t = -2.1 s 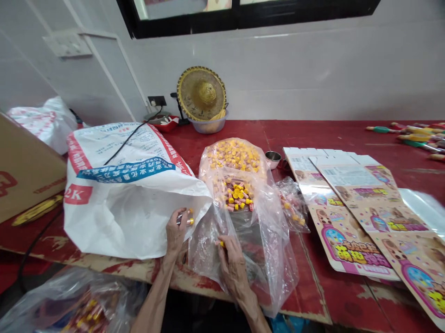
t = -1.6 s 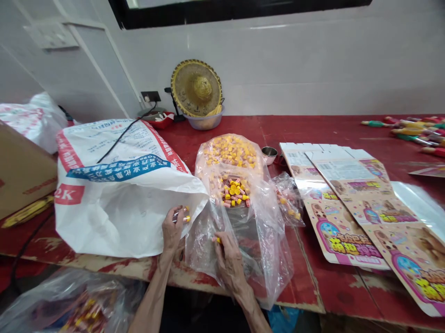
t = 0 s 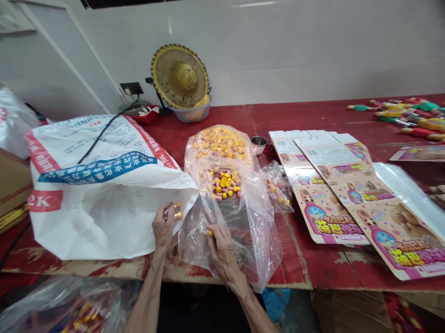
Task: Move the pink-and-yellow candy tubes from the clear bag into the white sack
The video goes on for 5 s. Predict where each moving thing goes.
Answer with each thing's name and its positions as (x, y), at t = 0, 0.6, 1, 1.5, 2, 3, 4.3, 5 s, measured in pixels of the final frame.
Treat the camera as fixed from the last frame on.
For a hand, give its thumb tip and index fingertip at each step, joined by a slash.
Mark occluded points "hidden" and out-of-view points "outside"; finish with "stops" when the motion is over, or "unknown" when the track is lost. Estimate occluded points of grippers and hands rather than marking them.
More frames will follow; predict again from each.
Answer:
bunch of pink-and-yellow candy tubes: (173, 212) (174, 212) (174, 212) (171, 216) (173, 220) (175, 222) (169, 220) (171, 220)
single pink-and-yellow candy tube: (209, 233) (208, 233) (209, 233) (210, 233) (218, 229) (227, 224) (189, 204) (190, 208)
left hand: (172, 206)/(172, 205) (173, 206)/(172, 205) (172, 206)/(172, 206) (174, 208)/(172, 208) (175, 211)/(175, 212) (174, 215)/(174, 215) (166, 214)/(170, 216) (169, 214)/(172, 215)
right hand: (211, 234)/(203, 230) (211, 234)/(203, 229) (210, 234)/(203, 229) (211, 233)/(203, 229) (218, 231)/(211, 223) (227, 220)/(227, 218) (186, 204)/(188, 203) (186, 207)/(189, 205)

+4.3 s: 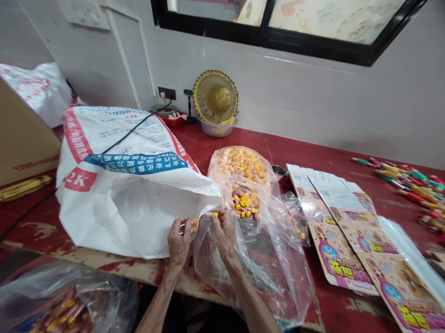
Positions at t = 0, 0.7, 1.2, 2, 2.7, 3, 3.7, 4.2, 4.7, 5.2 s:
single pink-and-yellow candy tube: (214, 215) (213, 218) (213, 218) (213, 218) (215, 221) (224, 225) (216, 233) stops
right hand: (213, 214)/(212, 213) (212, 217)/(210, 216) (212, 217)/(211, 216) (211, 218)/(208, 216) (214, 221)/(211, 218) (220, 224)/(217, 225) (217, 232)/(211, 229) (229, 237)/(220, 236) (236, 245)/(228, 245) (235, 245)/(227, 244)

